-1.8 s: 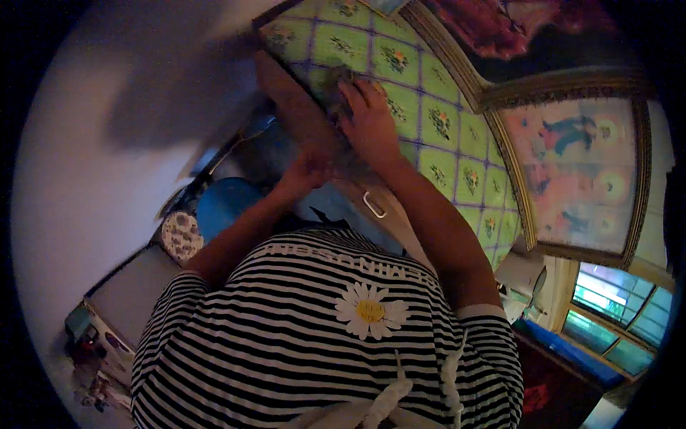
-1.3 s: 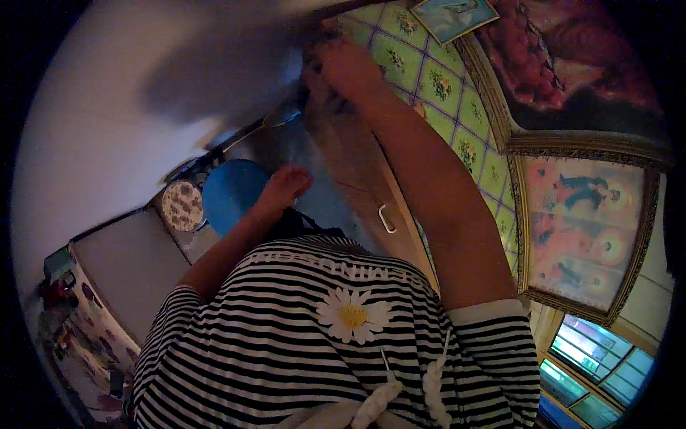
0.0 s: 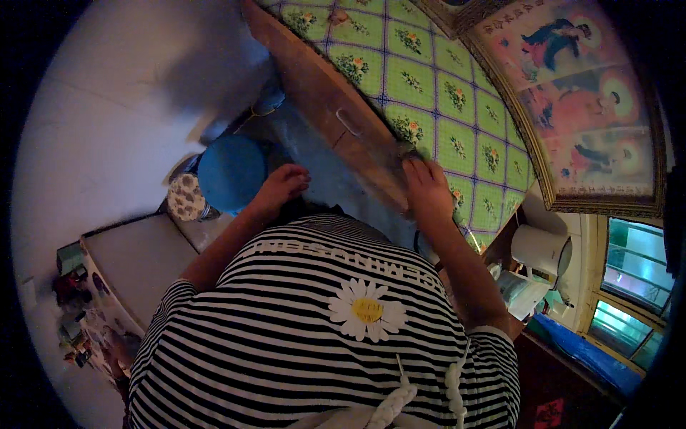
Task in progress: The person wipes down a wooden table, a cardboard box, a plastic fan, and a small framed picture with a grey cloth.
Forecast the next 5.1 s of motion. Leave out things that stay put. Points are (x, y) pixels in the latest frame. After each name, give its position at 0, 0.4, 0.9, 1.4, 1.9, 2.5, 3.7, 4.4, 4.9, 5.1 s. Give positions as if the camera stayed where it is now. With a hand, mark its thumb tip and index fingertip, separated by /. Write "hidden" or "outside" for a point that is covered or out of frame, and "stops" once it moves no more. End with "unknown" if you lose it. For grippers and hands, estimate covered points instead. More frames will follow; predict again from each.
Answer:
grey cloth: (407, 163) (438, 213) (454, 238) (461, 259) (309, 82) outside (325, 1) (327, 3) (333, 4) outside
left hand: (303, 173)/(306, 169) (303, 170)/(305, 166) (302, 177)/(305, 174) (324, 189)/(328, 178) (317, 85)/(315, 77) outside (325, 18)/(330, 3) (336, 21)/(336, 9) (335, 21)/(332, 14) (331, 11)/(325, 6)
right hand: (413, 181)/(405, 159) (447, 234)/(441, 212) (459, 262)/(458, 245) (468, 271)/(474, 250) (376, 99)/(383, 74) (369, 91)/(371, 68) (372, 91)/(375, 69) (369, 83)/(373, 63) stops

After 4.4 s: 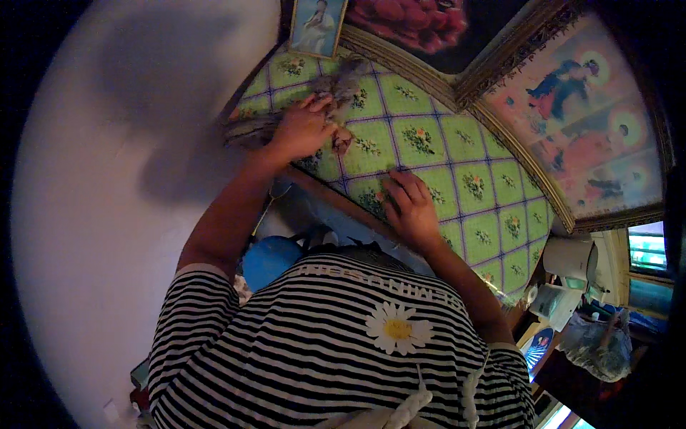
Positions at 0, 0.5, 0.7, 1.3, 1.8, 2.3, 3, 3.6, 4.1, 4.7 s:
grey cloth: (313, 103) (320, 104) (320, 95) (324, 113) (404, 161) (444, 138) (410, 112) (319, 46) (269, 45) (226, 72)
small gold-framed picture: (317, 24) (317, 24) (317, 24) (317, 24) (317, 24) (314, 21) (296, 18) (202, 97) (192, 130) (171, 142)
left hand: (332, 125)/(325, 106) (331, 127)/(323, 114) (323, 117)/(312, 106) (331, 144)/(327, 124) (409, 168)/(410, 146) (332, 44)/(280, 21) (321, 43)/(266, 10) (245, 123)/(174, 97) (238, 162)/(164, 139) (221, 170)/(144, 150)
right hand: (390, 201)/(389, 181) (389, 199)/(388, 180) (389, 199)/(389, 179) (391, 197)/(389, 177) (403, 187)/(423, 155) (440, 162)/(459, 135) (413, 130)/(424, 103) (308, 53)/(316, 48) (273, 51)/(275, 43) (238, 57)/(248, 57)

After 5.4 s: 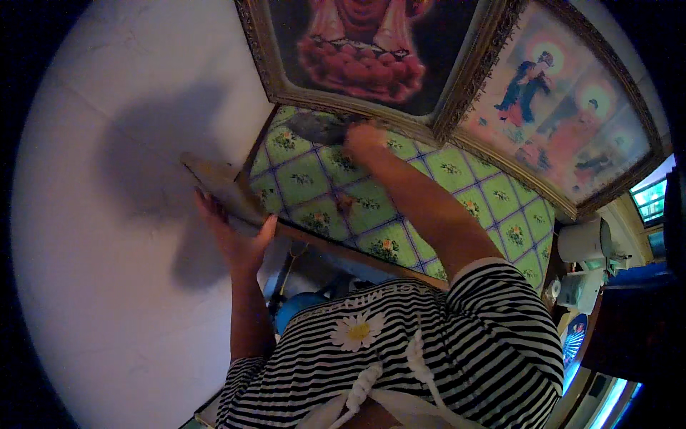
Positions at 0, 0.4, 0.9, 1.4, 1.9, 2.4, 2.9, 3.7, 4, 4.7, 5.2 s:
grey cloth: (322, 129) (325, 124) (375, 137) (438, 170) (447, 172) (457, 185) (520, 225) (534, 299) (534, 260) (503, 399) outside
small gold-framed picture: (223, 191) (226, 193) (253, 155) (302, 104) (316, 93) (315, 89) (319, 90) (311, 90) (324, 100) stops
left hand: (273, 216)/(200, 192) (269, 218)/(205, 194) (285, 186)/(228, 151) (324, 125)/(278, 92) (339, 112)/(295, 86) (341, 110)/(295, 85) (344, 110)/(297, 85) (330, 103)/(280, 85) (335, 106)/(280, 86) (532, 240)/(534, 243) (545, 352)/(539, 356)
right hand: (349, 138)/(354, 131) (310, 132)/(314, 116) (370, 142)/(368, 128) (439, 163)/(441, 154) (443, 176)/(443, 161) (458, 188)/(463, 173) (519, 226)/(528, 216) (543, 296)/(556, 286) (540, 265)/(544, 250) (516, 406)/(522, 393) outside

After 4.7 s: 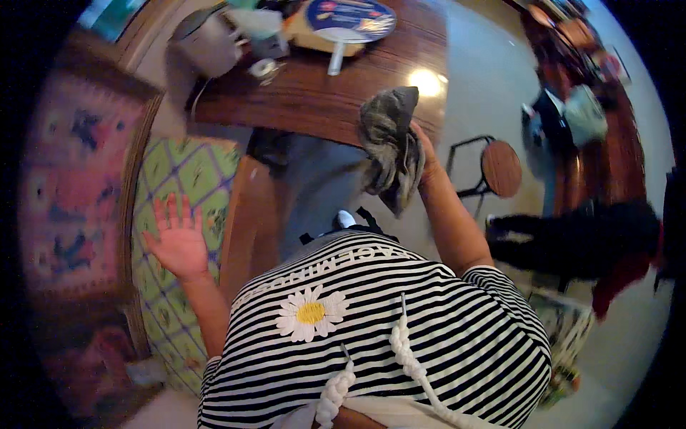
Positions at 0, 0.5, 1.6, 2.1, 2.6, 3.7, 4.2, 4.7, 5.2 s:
grey cloth: (390, 145) (484, 166) (284, 149) (163, 196) (166, 212) (156, 250) (123, 302) (139, 277) (133, 289)
small gold-framed picture: (144, 371) (144, 371) (144, 371) (144, 371) (144, 371) (152, 346) (154, 312) (155, 306) (158, 308)
left hand: (142, 231)/(157, 200) (295, 107)/(317, 101) (282, 152)/(285, 148) (168, 295)/(165, 286) (173, 373)/(172, 381) (149, 365)/(147, 359) (139, 316)/(139, 309) (144, 308)/(142, 300) (142, 311)/(140, 302)
right hand: (406, 117)/(382, 112) (504, 148)/(489, 132) (301, 154)/(281, 123) (149, 189)/(135, 173) (150, 214)/(130, 199) (148, 244)/(130, 236) (124, 298)/(102, 299) (136, 258)/(114, 266) (135, 284)/(112, 282)

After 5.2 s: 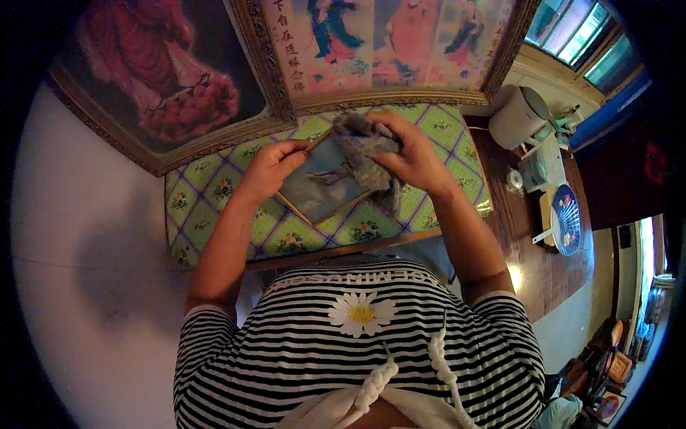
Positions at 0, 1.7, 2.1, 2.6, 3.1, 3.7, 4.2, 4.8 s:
grey cloth: (367, 152) (329, 163) (357, 110) (359, 92) (331, 109) (344, 104) (350, 120) (414, 95)
small gold-framed picture: (325, 178) (344, 109) (344, 113) (334, 115) (341, 114) (323, 104) (326, 90) (349, 108)
left hand: (303, 152)/(307, 145) (306, 108)/(309, 96) (307, 104)/(310, 91) (297, 105)/(300, 89) (305, 110)/(306, 91) (278, 102)/(279, 84) (285, 90)/(289, 70) (296, 92)/(301, 77)
right hand: (374, 155)/(364, 117) (354, 182)/(332, 150) (366, 123)/(349, 84) (378, 97)/(364, 63) (341, 124)/(341, 91) (372, 104)/(366, 67) (361, 127)/(359, 85) (420, 70)/(423, 47)

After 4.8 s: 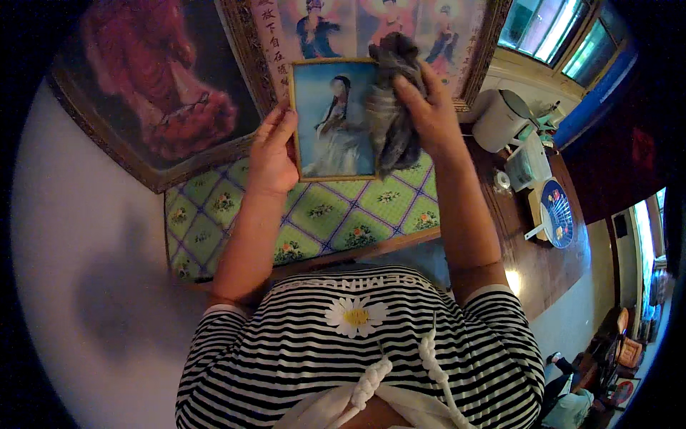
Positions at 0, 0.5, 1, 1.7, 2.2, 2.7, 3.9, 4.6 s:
grey cloth: (392, 105) (436, 102) (396, 131) (476, 108) (383, 174) (345, 175) (342, 211) (328, 162)
small gold-framed picture: (336, 120) (336, 131) (339, 127) (340, 132) (329, 110) (350, 80) (374, 144) (378, 136)
left hand: (288, 109)/(292, 96) (292, 111)/(298, 100) (294, 111)/(300, 100) (292, 110)/(298, 101) (284, 97)/(290, 89) (307, 88)/(305, 78) (335, 140)/(335, 133) (339, 180)/(328, 159)
right hand: (395, 82)/(397, 61) (443, 81)/(450, 68) (394, 116)/(403, 89) (499, 97)/(497, 83) (385, 172)/(385, 144) (377, 142)/(348, 138) (398, 148)/(393, 135) (400, 141)/(412, 121)

